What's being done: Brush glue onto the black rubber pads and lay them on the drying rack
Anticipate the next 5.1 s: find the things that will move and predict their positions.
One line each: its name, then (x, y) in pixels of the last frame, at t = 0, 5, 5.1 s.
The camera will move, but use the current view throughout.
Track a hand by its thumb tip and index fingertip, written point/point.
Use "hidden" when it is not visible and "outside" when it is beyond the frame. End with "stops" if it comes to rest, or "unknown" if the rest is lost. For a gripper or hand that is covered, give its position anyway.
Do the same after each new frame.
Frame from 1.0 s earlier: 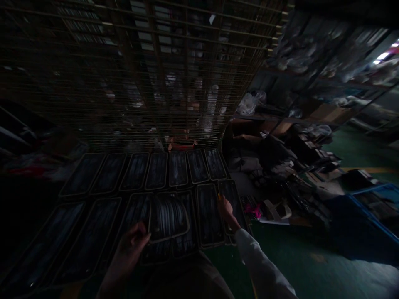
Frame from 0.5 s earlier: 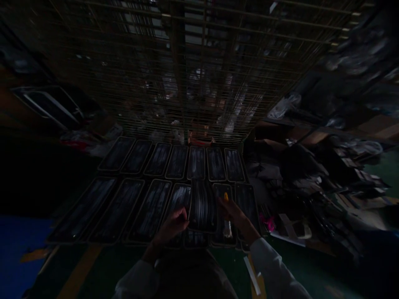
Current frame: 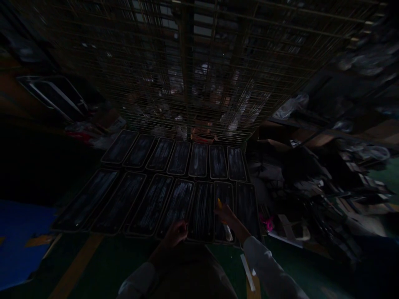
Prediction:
yellow-handled glue brush: (224, 219) hidden outside
left hand: (187, 232)/(184, 232) outside outside

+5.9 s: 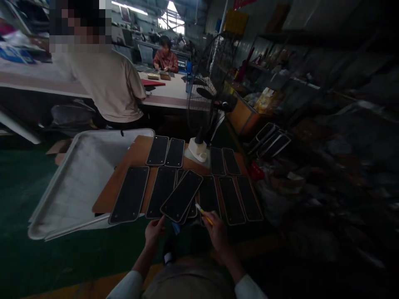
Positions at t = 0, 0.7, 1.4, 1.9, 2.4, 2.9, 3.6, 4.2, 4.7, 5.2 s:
yellow-handled glue brush: (204, 215) (199, 179) (194, 186) (179, 210) (196, 175) (192, 175) (183, 183) (177, 195) (185, 189) (204, 194)
left hand: (166, 214)/(162, 221) (171, 210)/(168, 218) (170, 211)/(167, 219) (170, 212)/(169, 219) (170, 211)/(169, 218) (171, 211)/(169, 218) (169, 211)/(167, 218) (169, 211)/(169, 217) (169, 212)/(169, 220) (170, 207)/(170, 216)
right hand: (203, 218)/(200, 213) (196, 183)/(193, 180) (194, 190)/(192, 188) (178, 214)/(175, 211) (196, 178)/(194, 177) (191, 177)/(189, 176) (182, 186)/(180, 185) (179, 197)/(176, 197) (187, 196)/(183, 195) (199, 204)/(195, 200)

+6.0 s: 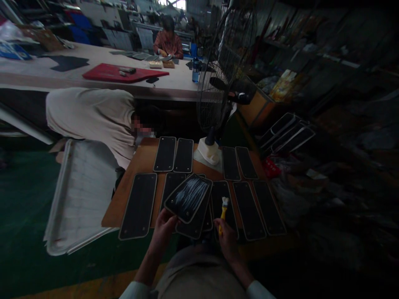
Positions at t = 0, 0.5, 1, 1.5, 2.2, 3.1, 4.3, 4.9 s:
yellow-handled glue brush: (223, 215) (215, 211) (214, 194) (212, 186) (205, 206) (201, 192) (202, 210) (212, 216)
black rubber pad: (188, 198) (165, 204) stops
black rubber pad: (193, 223) (193, 223) (195, 202) (194, 199) (193, 198) (191, 197) (192, 198) (194, 202)
left hand: (178, 216)/(177, 212) (156, 234)/(155, 237) (186, 233)/(184, 240) (188, 229)/(186, 237) (188, 231)/(186, 237) (187, 232)/(186, 238) (187, 233)/(187, 237) (188, 235)/(186, 235)
right hand: (217, 225)/(214, 223) (212, 220)/(207, 215) (214, 200)/(211, 194) (210, 189)/(207, 185) (205, 210)/(202, 206) (200, 197)/(197, 193) (203, 210)/(200, 211) (212, 223)/(207, 217)

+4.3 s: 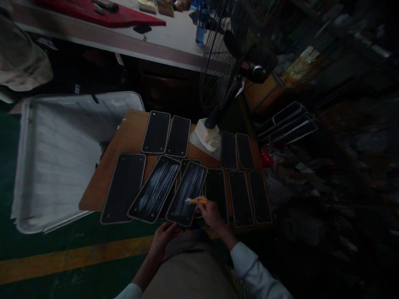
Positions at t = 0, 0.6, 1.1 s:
yellow-handled glue brush: (196, 201) (207, 209) (224, 210)
right hand: (198, 202)/(194, 202) (206, 217)/(201, 210) (222, 217)/(217, 209)

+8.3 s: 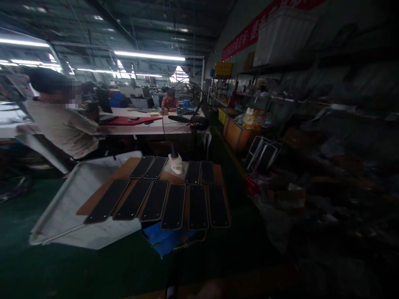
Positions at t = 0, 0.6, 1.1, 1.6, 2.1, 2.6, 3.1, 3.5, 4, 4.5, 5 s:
yellow-handled glue brush: hidden (185, 188) (175, 163) (156, 154) (159, 153) (150, 166) (157, 152) (147, 166) (152, 155) (149, 157) (147, 152)

